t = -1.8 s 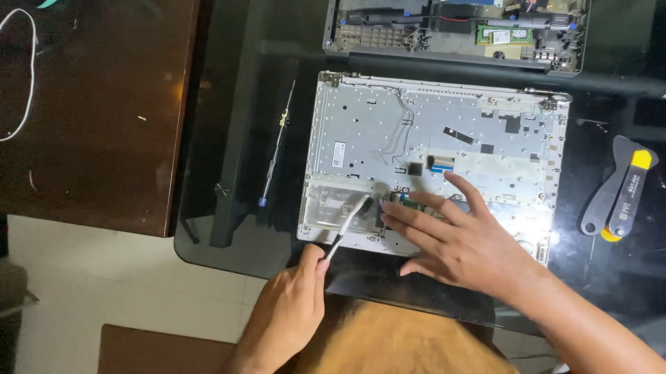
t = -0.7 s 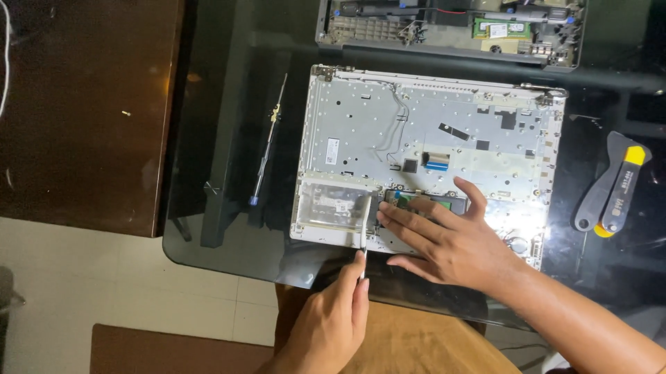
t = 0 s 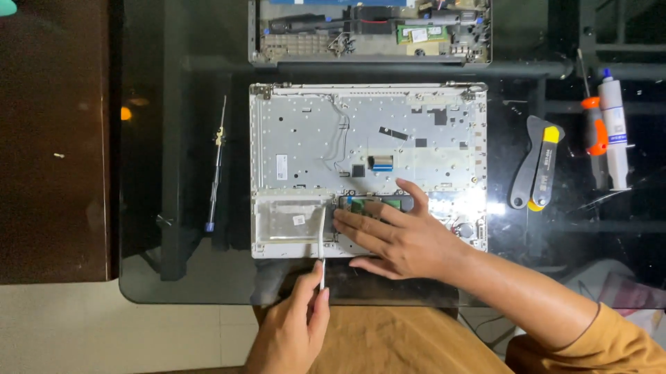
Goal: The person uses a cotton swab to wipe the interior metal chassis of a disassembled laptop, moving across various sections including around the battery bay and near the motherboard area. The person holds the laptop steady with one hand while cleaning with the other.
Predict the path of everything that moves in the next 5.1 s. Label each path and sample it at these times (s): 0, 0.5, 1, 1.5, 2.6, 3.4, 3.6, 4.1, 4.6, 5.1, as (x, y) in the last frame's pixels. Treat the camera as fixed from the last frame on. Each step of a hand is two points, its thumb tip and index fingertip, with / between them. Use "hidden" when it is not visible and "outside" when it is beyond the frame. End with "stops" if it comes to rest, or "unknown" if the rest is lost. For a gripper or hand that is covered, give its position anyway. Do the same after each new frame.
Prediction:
white and black toothbrush: (322, 258) (320, 265) (325, 248) (322, 268) (251, 245) (213, 218) (210, 206) (215, 182) (198, 110) (212, 129)
left hand: (325, 294)/(323, 268) (321, 300)/(321, 277) (332, 284)/(328, 258) (324, 308)/(327, 282) (221, 262)/(235, 242) (187, 225)/(200, 214) (186, 213)/(196, 202) (194, 191)/(205, 179) (181, 112)/(189, 105) (200, 133)/(207, 121)

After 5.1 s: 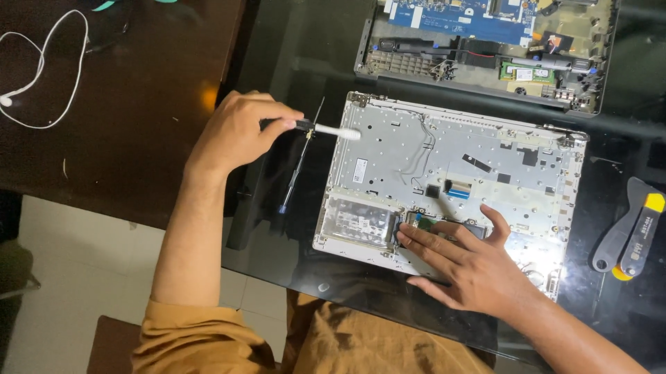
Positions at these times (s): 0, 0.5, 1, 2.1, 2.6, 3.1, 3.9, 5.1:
white and black toothbrush: (305, 125) (310, 136) (318, 116) (349, 106) (365, 108) (359, 106) (349, 104) (416, 110)
left hand: (294, 126)/(303, 117) (294, 141)/(304, 131) (299, 116)/(310, 109) (333, 104)/(344, 100) (355, 108)/(356, 101) (348, 110)/(349, 102) (330, 104)/(342, 99) (401, 105)/(407, 109)

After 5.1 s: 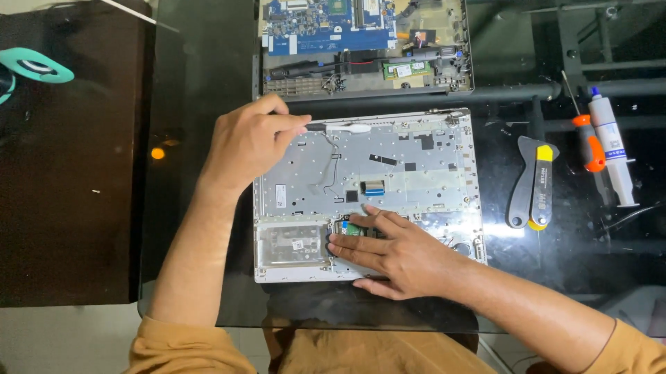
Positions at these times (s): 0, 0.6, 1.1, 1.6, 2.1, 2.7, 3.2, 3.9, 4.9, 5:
white and black toothbrush: (316, 127) (349, 128) (368, 132) (376, 142) (383, 153) (385, 248) (382, 253) (372, 271) (422, 275) (438, 275)
left hand: (301, 125)/(309, 127) (327, 126)/(338, 129) (350, 130)/(355, 140) (352, 140)/(360, 154) (362, 160)/(370, 162) (349, 267)/(375, 248) (359, 262)/(380, 249) (329, 271)/(372, 264) (384, 282)/(424, 273) (393, 285)/(440, 274)
right hand: (354, 283)/(332, 251) (354, 284)/(332, 251) (355, 284)/(331, 250) (356, 284)/(334, 249) (354, 286)/(332, 251) (461, 212)/(447, 152) (459, 215)/(440, 156) (461, 214)/(440, 156) (455, 214)/(438, 155) (456, 214)/(438, 156)

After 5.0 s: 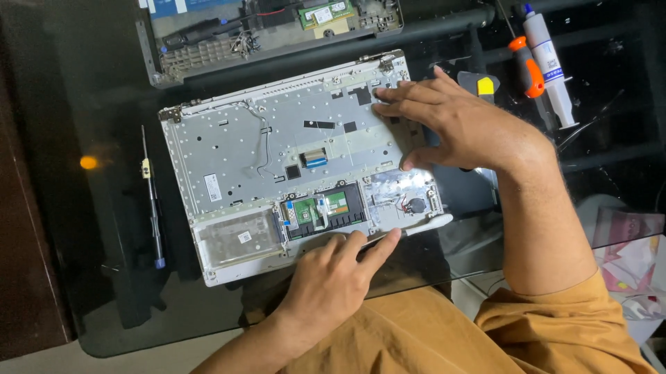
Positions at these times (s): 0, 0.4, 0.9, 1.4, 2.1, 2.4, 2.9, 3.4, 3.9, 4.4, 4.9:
white and black toothbrush: (396, 235) (386, 226) (388, 201) (359, 164) (360, 102) (346, 91) (371, 110) (388, 119) (391, 130) (377, 139) (363, 155)
left hand: (354, 256)/(398, 234) (341, 244)/(386, 226) (350, 218)/(385, 200) (323, 178)/(353, 170) (325, 106)/(354, 110) (316, 95)/(345, 95) (337, 117)/(367, 113) (354, 125)/(386, 123) (356, 133)/(390, 133) (342, 143)/(373, 141) (324, 155)/(364, 146)
right hand: (405, 168)/(377, 109) (405, 171)/(378, 109) (417, 158)/(384, 111) (421, 143)/(406, 100) (428, 158)/(413, 75) (424, 162)/(417, 51) (422, 162)/(410, 56) (421, 162)/(412, 56) (425, 163)/(413, 58) (433, 178)/(410, 56) (436, 186)/(408, 61)

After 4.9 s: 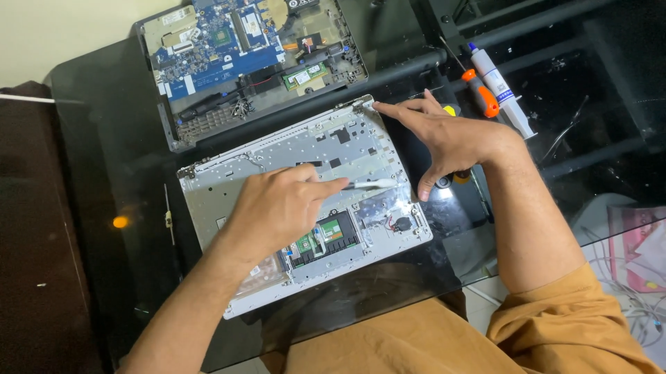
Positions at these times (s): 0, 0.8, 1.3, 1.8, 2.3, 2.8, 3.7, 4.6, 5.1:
white and black toothbrush: (348, 186) (375, 196) (334, 223) (320, 215) (273, 217) (250, 221) (246, 237) (282, 206) (286, 208)
left hand: (314, 190)/(348, 178) (346, 207)/(375, 195) (292, 230)/(331, 220) (280, 223)/(317, 210) (247, 239)/(265, 217) (238, 246)/(241, 224) (226, 260)/(238, 238) (250, 228)/(276, 203) (253, 226)/(281, 204)
right hand: (419, 205)/(377, 104) (399, 172)/(372, 111) (400, 171)/(374, 113) (399, 171)/(374, 116) (405, 171)/(373, 112) (374, 173)/(361, 147) (345, 224)/(307, 185) (340, 220)/(304, 178) (342, 221)/(305, 177)

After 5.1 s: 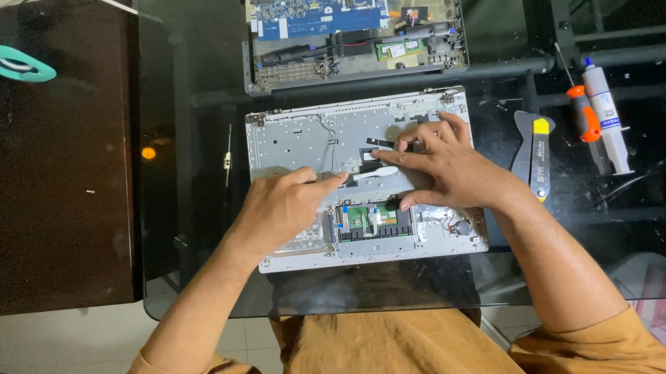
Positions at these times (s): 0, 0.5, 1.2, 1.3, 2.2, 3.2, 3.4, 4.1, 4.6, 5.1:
white and black toothbrush: (347, 179) (347, 188) (304, 203) (295, 202) (295, 206) (356, 213) (355, 202) (370, 115) (330, 94) (333, 100)
left hand: (309, 188)/(343, 174) (304, 194)/(344, 183) (271, 209)/(299, 198) (259, 208)/(292, 196) (257, 207)/(291, 198) (320, 209)/(354, 209) (315, 196)/(352, 191) (339, 124)/(369, 111) (300, 93)/(322, 94) (311, 100)/(326, 103)
right hand: (402, 206)/(376, 153) (402, 205)/(375, 153) (436, 197)/(425, 141) (435, 197)/(414, 136) (438, 197)/(420, 143) (433, 198)/(415, 140) (435, 198)/(415, 140) (446, 192)/(444, 130) (453, 187)/(448, 127) (454, 188)/(446, 127)

